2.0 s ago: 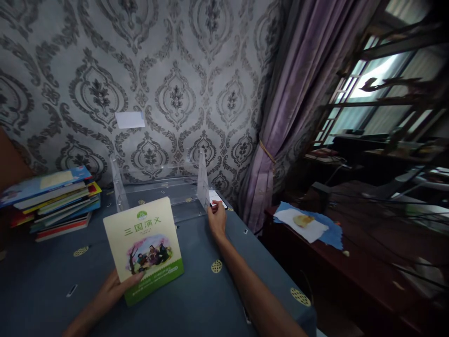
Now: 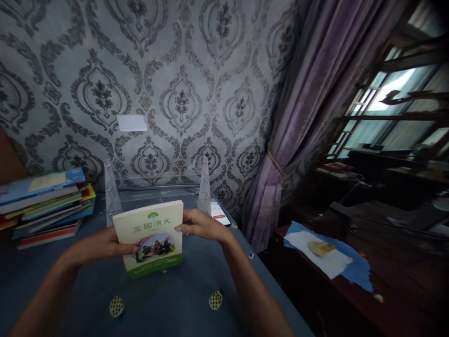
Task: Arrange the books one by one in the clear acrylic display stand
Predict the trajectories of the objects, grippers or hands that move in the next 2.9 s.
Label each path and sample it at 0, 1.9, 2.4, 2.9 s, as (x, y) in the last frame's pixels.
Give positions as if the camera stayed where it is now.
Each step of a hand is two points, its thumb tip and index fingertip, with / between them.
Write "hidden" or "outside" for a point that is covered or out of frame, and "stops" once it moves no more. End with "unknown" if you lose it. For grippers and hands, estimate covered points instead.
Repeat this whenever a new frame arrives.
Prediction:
cream and green illustrated book: (151, 241) (186, 130) (183, 137) (183, 141)
right hand: (174, 229)/(167, 228) (202, 134)/(201, 126) unknown

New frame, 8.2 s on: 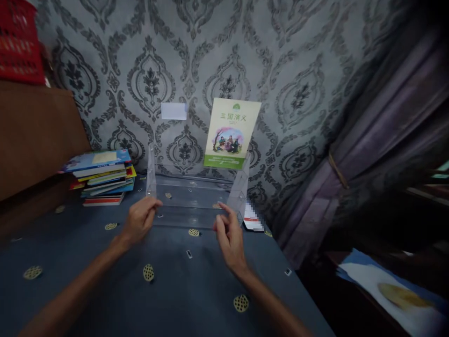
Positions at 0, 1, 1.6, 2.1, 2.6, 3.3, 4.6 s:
blue fairy tale book: (97, 160) (86, 162) (77, 182) (87, 241) (137, 290) (144, 289) (152, 305)
left hand: (153, 204)/(162, 207) (121, 157)/(115, 161) (93, 201)/(102, 188) (99, 266)/(110, 251) outside/(175, 304) (127, 259)/(136, 248) (116, 316)/(116, 328)
right hand: (213, 219)/(207, 210) (161, 288)/(154, 280) (158, 287)/(151, 285) (156, 288)/(147, 287) (171, 267)/(163, 261) (171, 276)/(173, 252) (196, 333)/(191, 306)

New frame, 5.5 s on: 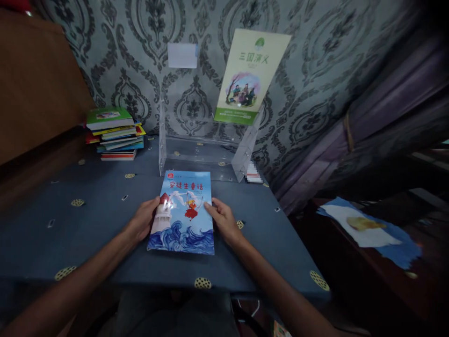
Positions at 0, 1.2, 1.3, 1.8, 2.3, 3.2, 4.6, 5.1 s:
blue fairy tale book: (184, 212) (188, 221) (188, 221) (187, 218) (188, 214) (189, 217) (160, 219) (159, 219)
left hand: (167, 193)/(168, 202) (169, 193)/(172, 187) (169, 192)/(172, 187) (180, 196)/(184, 190) (200, 250)/(217, 254) (172, 227)/(178, 214) (161, 198)/(173, 195) (163, 200)/(175, 197)
right hand: (202, 204)/(200, 203) (181, 195)/(176, 186) (195, 192)/(189, 184) (208, 187)/(202, 183) (207, 189)/(202, 183) (202, 223)/(202, 207) (196, 201)/(191, 196) (199, 202)/(197, 195)

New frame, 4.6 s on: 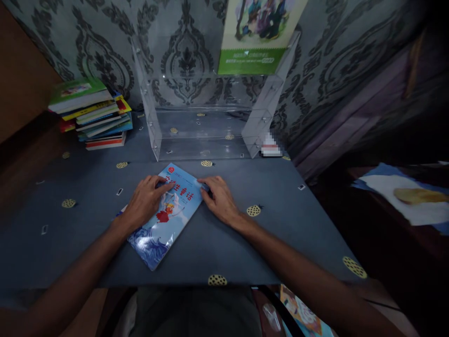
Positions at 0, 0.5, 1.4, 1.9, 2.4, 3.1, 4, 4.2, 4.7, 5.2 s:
blue fairy tale book: (161, 213) (161, 214) (172, 213) stops
left hand: (160, 189)/(174, 184) (163, 191)/(176, 186) (191, 209)/(186, 188) (197, 213)/(194, 190) (197, 212)/(194, 191) (197, 211)/(195, 187) (194, 207)/(195, 193) (195, 209)/(194, 195) (197, 213)/(197, 197) (175, 181)/(175, 171)
right hand: (201, 189)/(195, 183) (205, 189)/(202, 181) (204, 184)/(206, 179) (209, 181)/(208, 174) (212, 178)/(208, 181) (208, 184)/(206, 188) (205, 188)/(202, 184) (204, 187)/(203, 182) (200, 174)/(200, 182) (202, 183)/(204, 179)

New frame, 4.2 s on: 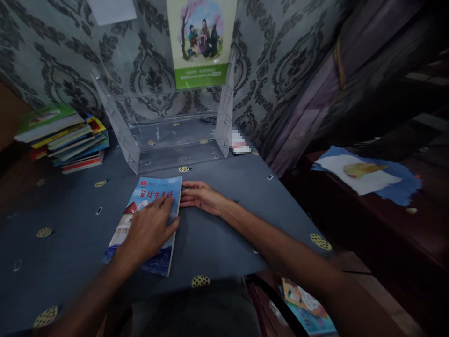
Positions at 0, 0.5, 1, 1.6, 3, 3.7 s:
left hand: (174, 215)/(173, 201) (175, 217)/(175, 203) (153, 191)/(153, 181) (156, 190)/(161, 181) (176, 194)/(187, 189) (168, 217)/(183, 215)
right hand: (179, 192)/(178, 187) (176, 181)/(177, 188) (180, 188)/(182, 184) (185, 189)/(181, 188) (189, 184)/(182, 179) (185, 190)/(182, 190)

